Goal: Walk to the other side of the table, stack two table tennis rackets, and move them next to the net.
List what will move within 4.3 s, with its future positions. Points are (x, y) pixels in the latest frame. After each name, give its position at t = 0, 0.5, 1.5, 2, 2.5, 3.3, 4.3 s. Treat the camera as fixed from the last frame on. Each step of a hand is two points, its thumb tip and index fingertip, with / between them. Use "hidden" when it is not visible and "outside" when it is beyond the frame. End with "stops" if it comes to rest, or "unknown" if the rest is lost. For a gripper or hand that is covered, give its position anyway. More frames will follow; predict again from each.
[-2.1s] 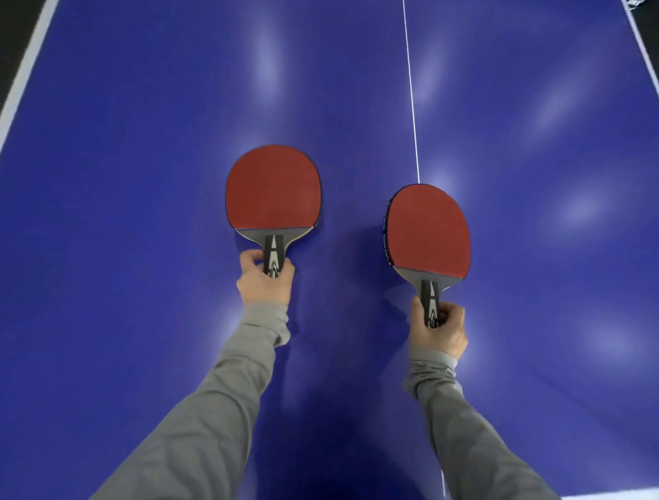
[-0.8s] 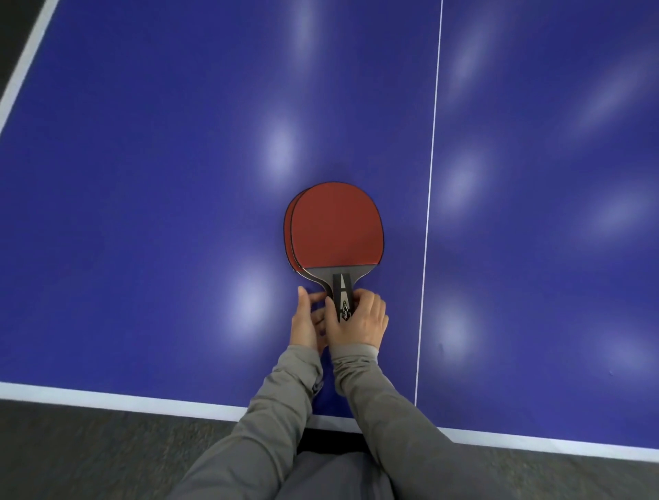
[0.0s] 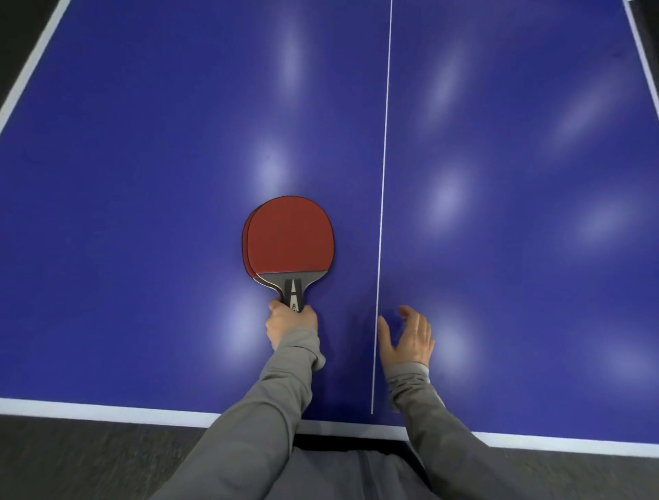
red table tennis racket: (290, 243) (311, 257) (445, 388) outside outside outside outside
left hand: (302, 310)/(284, 305) (306, 326)/(299, 317) (385, 426)/(382, 402) outside outside outside outside
right hand: (380, 321)/(399, 310) (402, 336)/(417, 325) outside outside outside outside outside

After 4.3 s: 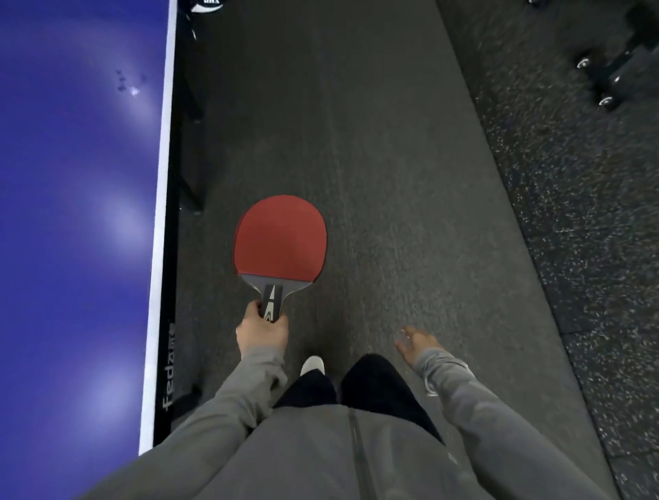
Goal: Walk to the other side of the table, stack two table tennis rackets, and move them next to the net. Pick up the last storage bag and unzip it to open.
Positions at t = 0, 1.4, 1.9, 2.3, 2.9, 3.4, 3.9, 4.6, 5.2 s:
red table tennis racket: (280, 245) outside outside outside outside outside outside outside outside
left hand: (277, 315)/(269, 309) (289, 12)/(283, 8) outside outside outside outside outside outside outside
right hand: (396, 340)/(403, 331) (357, 40)/(361, 43) outside outside outside outside outside outside outside

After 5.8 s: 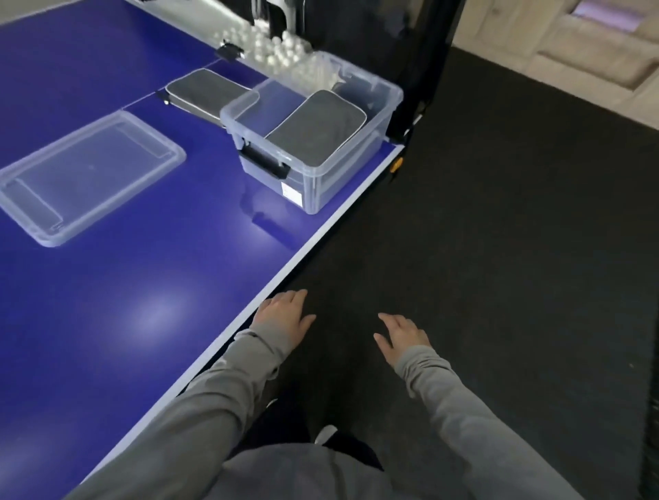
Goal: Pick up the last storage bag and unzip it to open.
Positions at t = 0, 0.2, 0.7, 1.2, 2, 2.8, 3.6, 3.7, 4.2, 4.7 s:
gray zippered storage bag with white piping: (211, 95) (211, 95) (211, 95) (211, 95) (211, 95) (204, 93) (205, 55) (213, 79) (162, 211) (139, 307)
left hand: (314, 309)/(305, 281) (339, 242)/(328, 219) (308, 111)/(286, 97) (256, 123)/(214, 115) (256, 103)/(215, 115) (252, 95)/(216, 114) (201, 100)/(197, 104) (184, 95)/(189, 96) (121, 212)/(72, 229) (106, 297)/(27, 290)
right hand: (376, 331)/(380, 311) (391, 283)/(394, 265) (372, 124)/(373, 108) (299, 80)/(290, 68) (236, 95)/(247, 89) (226, 85)/(229, 71) (246, 39)/(246, 23) (252, 59)/(250, 40) (215, 179)/(204, 154) (49, 228)/(33, 226)

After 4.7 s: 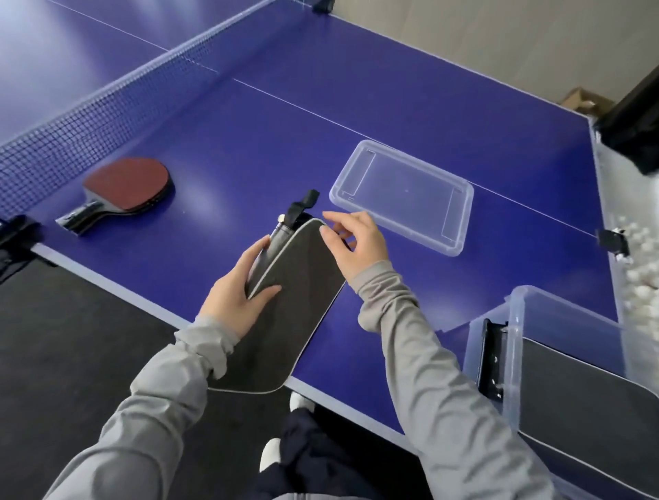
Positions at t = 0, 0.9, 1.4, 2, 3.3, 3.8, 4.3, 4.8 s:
gray zippered storage bag with white piping: (282, 306) (263, 241) (238, 225) (245, 223) (283, 185) (279, 177) (278, 172) (275, 181)
left hand: (279, 287)/(268, 237) (269, 225)/(285, 187) (248, 213)/(267, 178) (254, 207)/(264, 164) (256, 149)/(249, 135) (253, 150)/(236, 142) (253, 155)/(229, 150) (254, 170)/(231, 168)
right hand: (323, 228)/(322, 215) (308, 179)/(302, 174) (297, 170)/(290, 157) (323, 175)/(323, 167) (343, 226)/(341, 226) (330, 251)/(329, 250) (293, 257)/(291, 254) (269, 250)/(272, 252)

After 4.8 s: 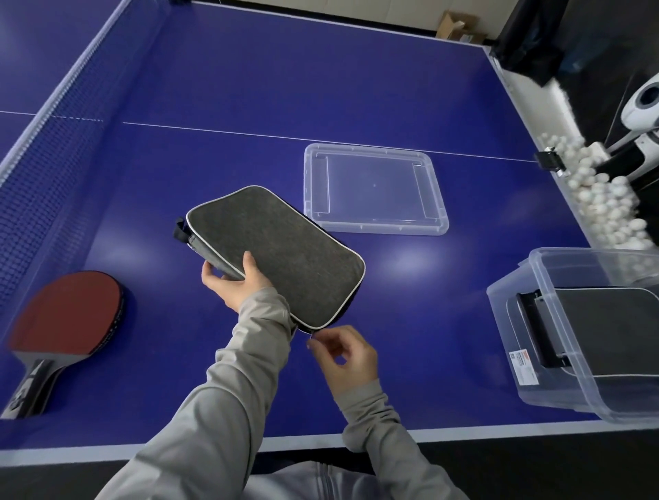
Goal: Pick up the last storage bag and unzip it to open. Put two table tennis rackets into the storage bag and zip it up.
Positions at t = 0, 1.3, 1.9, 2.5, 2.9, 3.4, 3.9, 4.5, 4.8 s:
red table tennis racket: (63, 322) (63, 322) (63, 322) (63, 322) (63, 322) (63, 322) (63, 322) (74, 321) (134, 305)
gray zippered storage bag with white piping: (276, 257) (346, 319) (330, 337) (329, 337) (325, 337) stops
left hand: (244, 251)/(210, 258) (347, 295)/(349, 288) (240, 321)/(235, 312) (307, 346)/(284, 303) (306, 357)/(284, 308) (219, 329)/(212, 303) (77, 368)/(19, 363) (68, 385)/(45, 396) (132, 367)/(112, 380)
right hand: (312, 339)/(316, 340) (353, 305)/(354, 311) (415, 325)/(414, 328) (368, 346)/(373, 313) (360, 360)/(360, 322) (352, 337)/(359, 306) (353, 349)/(366, 323) (356, 353)/(369, 327) (373, 351)/(386, 324)

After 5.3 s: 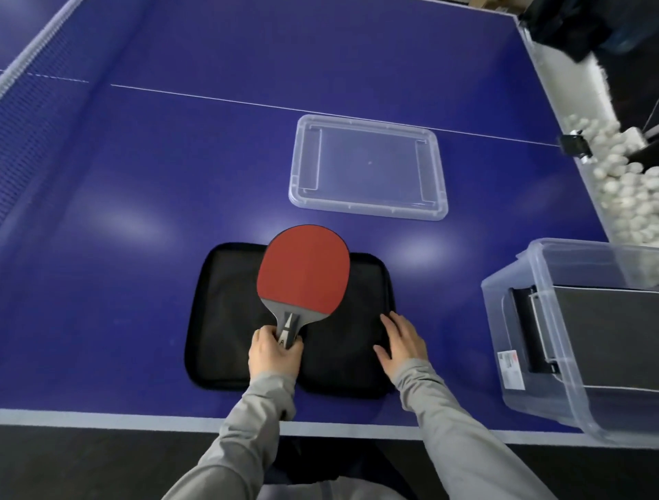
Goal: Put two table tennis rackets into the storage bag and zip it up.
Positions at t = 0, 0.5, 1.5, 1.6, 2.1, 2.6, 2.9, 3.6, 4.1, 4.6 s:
red table tennis racket: (302, 276) (327, 285) (349, 295) (349, 296) (351, 297) (352, 298) (352, 298) hidden hidden hidden
gray zippered storage bag with white piping: (292, 322) (292, 322) (292, 322) (292, 322) (292, 322) (292, 322) (293, 316) (345, 312) (347, 320) (352, 323)
left hand: (297, 335)/(283, 339) (338, 341)/(320, 346) (349, 352)/(332, 352) (352, 355)/(334, 354) (366, 353)/(329, 348) (220, 339)/(178, 333) (194, 353)/(190, 336) (382, 372)/(369, 341) (323, 296)/(295, 290) (337, 303)/(315, 296)
right hand: (376, 340)/(384, 309) (380, 350)/(383, 317) (381, 350)/(384, 318) (381, 351)/(385, 319) (382, 352)/(386, 321) (393, 364)/(401, 336) (392, 362)/(400, 337) (373, 316)/(386, 311) (383, 329)/(400, 321) (390, 330)/(396, 310)

